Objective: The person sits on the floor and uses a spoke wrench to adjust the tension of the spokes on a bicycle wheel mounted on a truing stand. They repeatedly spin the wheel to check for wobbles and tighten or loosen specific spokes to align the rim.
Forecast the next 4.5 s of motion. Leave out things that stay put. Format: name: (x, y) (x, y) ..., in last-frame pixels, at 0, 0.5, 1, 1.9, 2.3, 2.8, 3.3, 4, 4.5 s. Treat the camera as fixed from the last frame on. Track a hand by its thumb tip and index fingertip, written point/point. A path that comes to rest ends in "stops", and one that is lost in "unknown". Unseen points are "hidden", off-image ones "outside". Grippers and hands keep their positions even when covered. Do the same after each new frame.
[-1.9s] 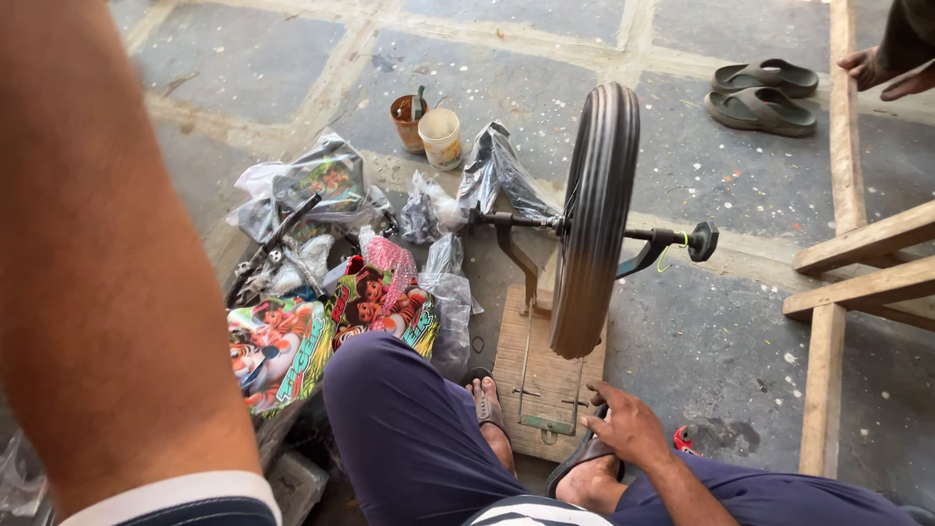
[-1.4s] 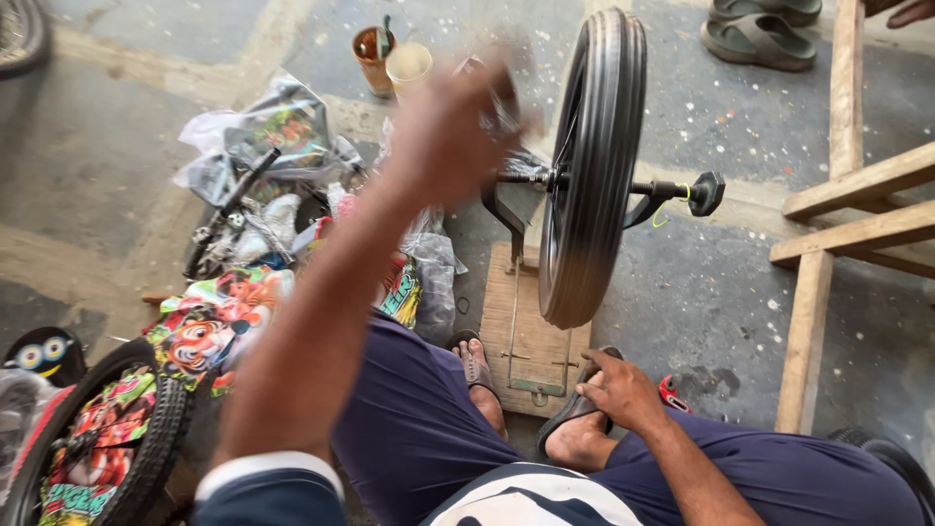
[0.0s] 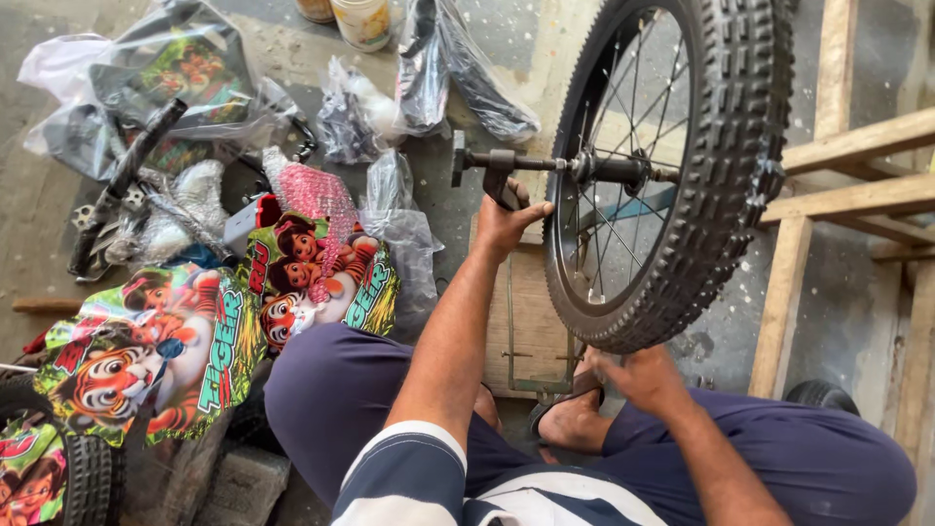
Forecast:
black bicycle wheel with knobby tire: (657, 168) (662, 168) (654, 167) (644, 165) (647, 166) (652, 167) (650, 165) (637, 163) (642, 169)
small round metal spoke wrench: hidden hidden hidden hidden hidden hidden hidden (677, 372) (656, 372)
right hand: (596, 359)/(596, 344) (692, 251)/(697, 235) (642, 257)/(627, 219) (585, 345)/(587, 324) (568, 349)/(577, 329) (567, 354)/(577, 341) (567, 354)/(580, 343) (641, 362)/(655, 314) (605, 359)/(638, 318)

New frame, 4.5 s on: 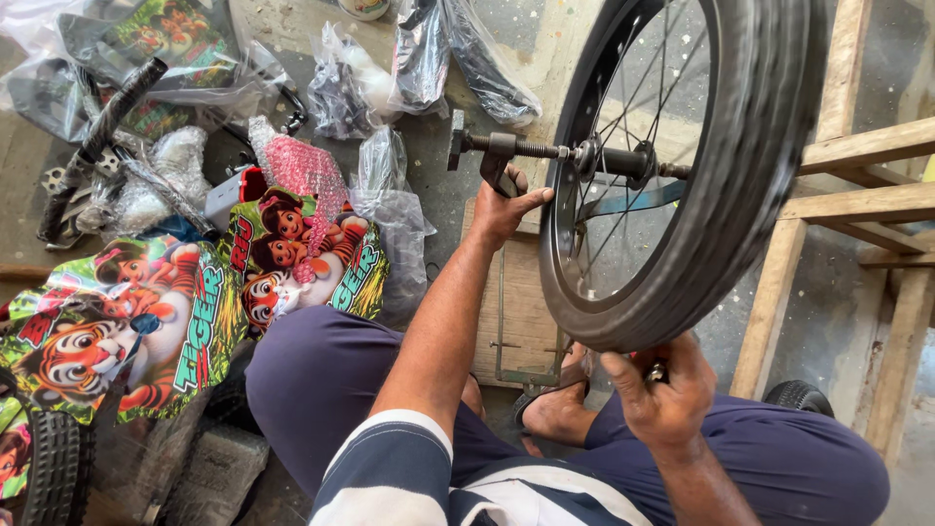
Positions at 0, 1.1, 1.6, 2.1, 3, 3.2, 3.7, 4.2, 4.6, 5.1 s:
black bicycle wheel with knobby tire: (666, 164) (675, 170) (661, 143) (671, 166) (675, 169) (679, 167) (686, 193) (654, 242) (667, 166) (665, 157)
small round metal spoke wrench: (656, 373) (585, 245) (584, 237) (586, 247) (580, 258) (579, 258) (607, 291) (596, 266) (586, 244) (575, 246)
left hand: (550, 192)/(523, 186) (547, 255)/(526, 254) (492, 99)/(430, 69) unknown
right hand: (605, 357)/(641, 316) (581, 244)/(583, 228) (580, 247)/(580, 219) (585, 262)/(588, 236) (585, 261)/(588, 242) (590, 255)/(584, 236) (602, 292)/(608, 274) (583, 312)/(584, 296) (591, 249)/(588, 229) (571, 255)/(582, 234)

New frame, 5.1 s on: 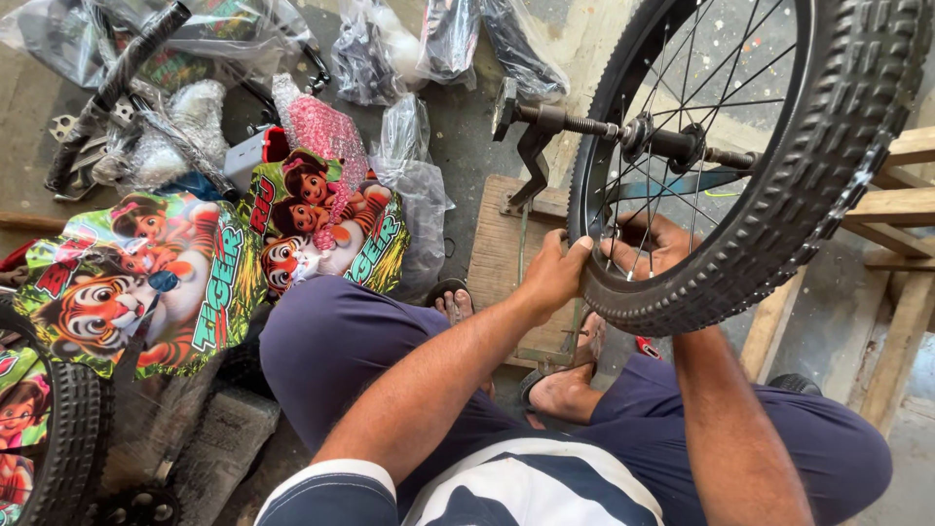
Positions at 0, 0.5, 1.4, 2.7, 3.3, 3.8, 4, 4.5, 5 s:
left hand: (587, 239)/(573, 234) (581, 239)/(559, 253) (582, 244)/(560, 247) (584, 243)/(563, 245) (581, 243)/(564, 261) (580, 239)/(558, 237) stops
right hand: (608, 243)/(620, 221) (631, 228)/(633, 212) (589, 219)/(620, 225) (590, 222)/(624, 223) (621, 231)/(632, 211) (602, 238)/(610, 210) (599, 244)/(614, 214) (605, 225)/(604, 208) (602, 229)/(610, 210)

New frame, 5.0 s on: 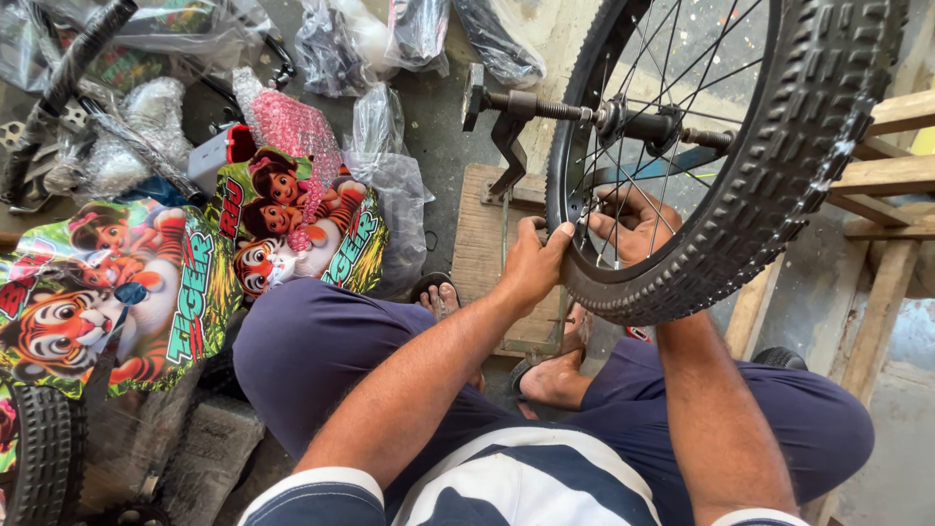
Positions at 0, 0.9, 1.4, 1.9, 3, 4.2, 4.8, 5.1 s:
black bicycle wheel with knobby tire: (701, 133) (696, 128) (685, 123) (687, 126) (697, 121) (700, 124) (706, 125) (709, 125)
small round metal spoke wrench: (592, 209) (618, 225) (679, 231) (791, 242) hidden hidden hidden hidden
left hand: (567, 226)/(544, 222) (568, 221)/(543, 217) (552, 160)/(532, 148) (554, 157)/(526, 146) (559, 153)/(528, 144) (564, 159)/(536, 146) (563, 160)/(538, 137) (565, 158)/(537, 146)
right hand: (591, 212)/(600, 192) (622, 201)/(625, 189) (672, 261)/(665, 252) (756, 225)/(754, 210) (733, 156)/(728, 113) (638, 310)/(634, 309) (616, 321)/(618, 315) (617, 320)/(618, 315)

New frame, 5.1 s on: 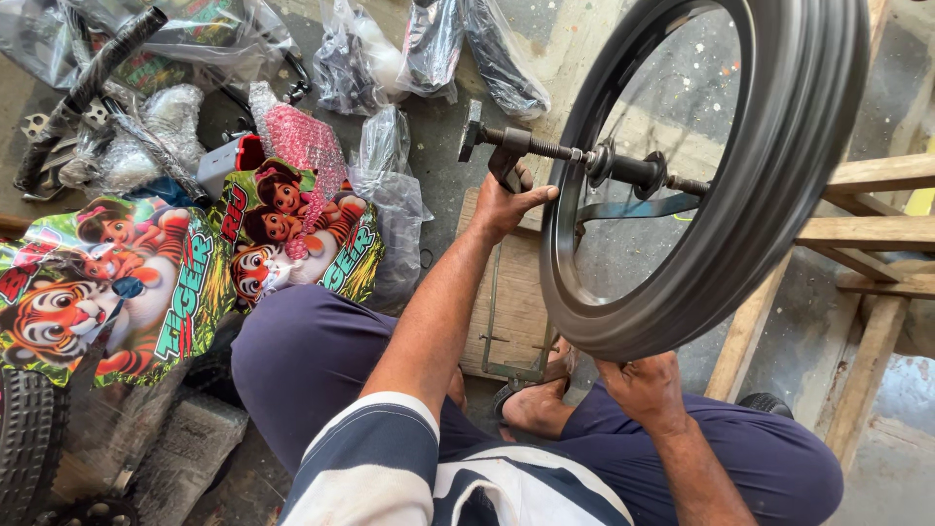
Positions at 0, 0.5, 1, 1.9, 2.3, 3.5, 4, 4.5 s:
small round metal spoke wrench: hidden hidden hidden hidden hidden hidden (633, 376) (610, 276)
left hand: (556, 191)/(530, 178) (555, 190)/(527, 184) (556, 190)/(529, 177) (556, 190)/(527, 186) (559, 191)/(530, 184) (559, 192)/(530, 186) (555, 196)/(525, 191) (551, 259)/(547, 266)
right hand: (594, 349)/(596, 345) (619, 314)/(634, 283) (617, 282)/(610, 257) (555, 340)/(565, 318) (548, 345)/(567, 324) (548, 347)/(566, 336) (593, 360)/(603, 340) (611, 264)/(612, 255)

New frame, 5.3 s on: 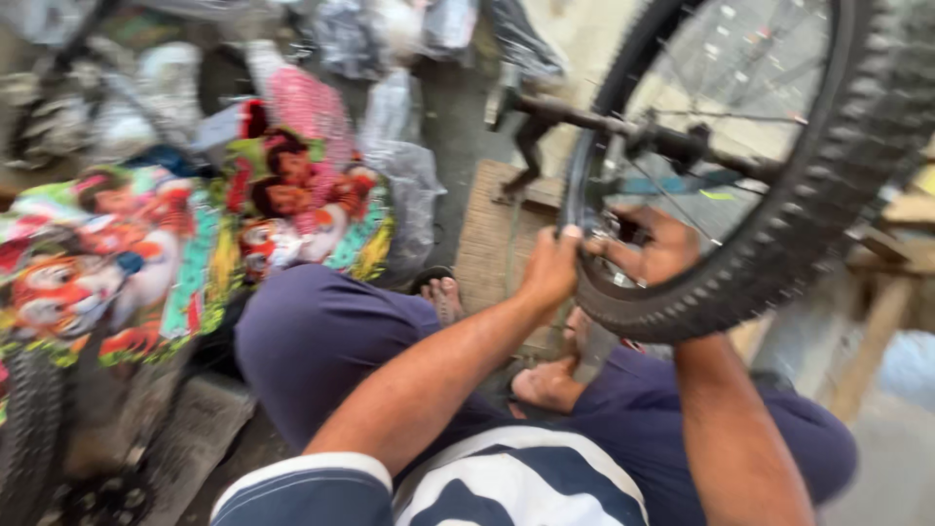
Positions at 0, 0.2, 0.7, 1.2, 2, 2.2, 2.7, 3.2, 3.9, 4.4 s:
black bicycle wheel with knobby tire: (730, 149) (724, 144) (732, 149) (728, 148) (738, 141) (732, 138) (719, 143) (719, 146) (693, 139) (693, 148)
small round metal spoke wrench: (603, 226) (600, 223) (596, 224) (607, 219) (605, 219) (618, 200) (602, 195) (594, 193) hidden hidden
left hand: (571, 225)/(563, 227) (565, 225)/(561, 228) (569, 226)/(562, 225) (567, 226)/(561, 228) (574, 226)/(563, 234) (573, 222)/(556, 237) (569, 222)/(556, 229) (567, 223)/(556, 229) (545, 171)/(505, 147) (554, 162)/(529, 152)
right hand: (596, 242)/(613, 211) (595, 240)/(600, 210) (605, 233)/(595, 217) (613, 222)/(616, 203) (619, 217)/(614, 199) (629, 204)/(627, 187) (588, 198)/(606, 195) (589, 203)/(605, 185) (637, 232)/(633, 229) (703, 254)/(709, 239)

